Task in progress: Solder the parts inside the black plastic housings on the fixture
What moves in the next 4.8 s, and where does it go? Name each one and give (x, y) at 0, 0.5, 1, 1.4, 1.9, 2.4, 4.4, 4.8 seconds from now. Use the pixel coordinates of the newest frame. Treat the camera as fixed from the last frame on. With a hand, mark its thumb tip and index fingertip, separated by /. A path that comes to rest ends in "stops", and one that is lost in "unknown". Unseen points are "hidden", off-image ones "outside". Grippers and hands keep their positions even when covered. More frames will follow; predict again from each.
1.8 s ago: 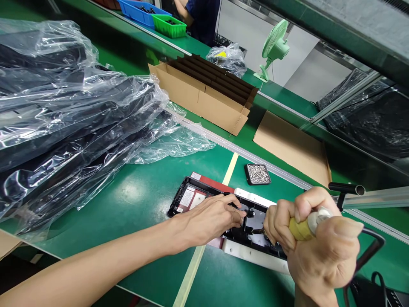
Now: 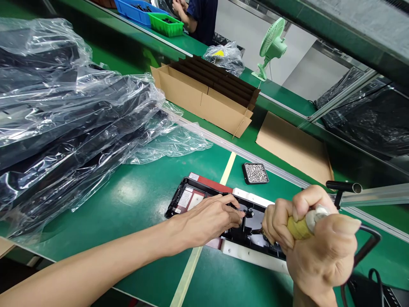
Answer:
yellow-handled soldering iron: (298, 227) (301, 227) (306, 231) (341, 246) (340, 249) (330, 247) (319, 258) (323, 256)
right hand: (349, 210)/(302, 222) (353, 214)/(305, 224) (353, 217)/(307, 223) outside/(353, 242) outside/(349, 247) outside/(337, 245) outside/(325, 261) (401, 276)/(328, 257)

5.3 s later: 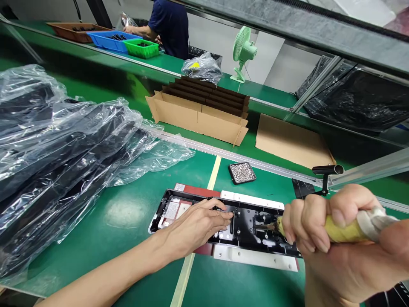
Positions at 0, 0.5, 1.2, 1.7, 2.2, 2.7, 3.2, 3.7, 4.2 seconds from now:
yellow-handled soldering iron: hidden hidden (404, 206) (396, 198) hidden hidden hidden hidden hidden
right hand: outside/(344, 227) (365, 203)/(314, 220) outside/(379, 200) outside/(372, 201) (367, 208)/(309, 224) (340, 223)/(291, 233) (333, 245)/(284, 249) (335, 254)/(283, 255) (333, 250)/(283, 251)

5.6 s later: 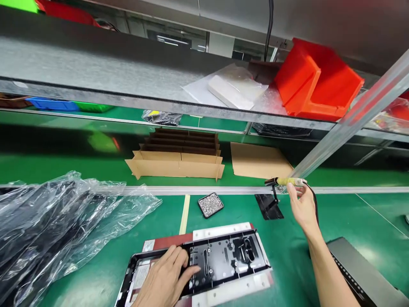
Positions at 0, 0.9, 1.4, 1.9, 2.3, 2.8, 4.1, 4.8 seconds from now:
black plastic housing: (198, 267) (193, 271) (195, 276) (202, 275) (202, 272) (201, 273) (195, 278) (204, 264)
left hand: (196, 264)/(186, 269) (196, 265)/(183, 276) (193, 273)/(182, 285) (195, 275)/(185, 284) (195, 275)/(183, 284) (194, 276)/(180, 287) (193, 276)/(171, 295) (204, 264)/(192, 270)
right hand: (291, 185)/(293, 182) (250, 250)/(247, 241) (256, 259)/(254, 258) (257, 260)/(256, 257) (254, 259)/(255, 256) (252, 260)/(253, 254) (247, 258)/(249, 268) (246, 245)/(246, 246)

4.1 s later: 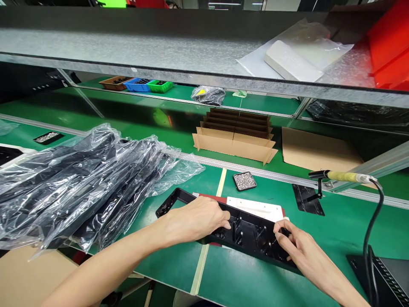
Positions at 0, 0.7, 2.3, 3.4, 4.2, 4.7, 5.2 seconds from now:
yellow-handled soldering iron: (343, 177) (343, 177) (280, 223) (258, 223) stops
left hand: (228, 223)/(213, 227) (235, 222)/(225, 223) stops
right hand: (276, 230)/(275, 240) (275, 223)/(274, 224) (306, 211)/(292, 230) (262, 210)/(259, 227) (256, 212)/(259, 229) (258, 214)/(261, 230) (258, 214)/(260, 231)

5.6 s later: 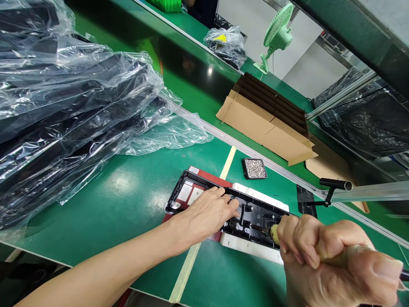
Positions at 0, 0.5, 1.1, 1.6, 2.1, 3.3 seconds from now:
right hand: (373, 253)/(329, 262) (384, 255)/(333, 266) (398, 264)/(332, 267) (384, 261)/(329, 264) stops

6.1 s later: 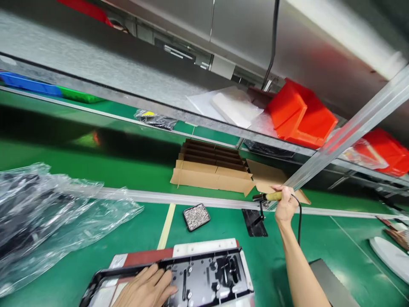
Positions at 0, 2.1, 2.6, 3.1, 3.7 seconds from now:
black plastic housing: (174, 282) hidden hidden (225, 257) (225, 249)
empty clear plastic bag: (102, 217) (196, 183) (187, 181) (173, 172) (158, 163)
left hand: (171, 283)/(170, 287) (202, 157)/(192, 152) (188, 162)/(183, 163) unknown

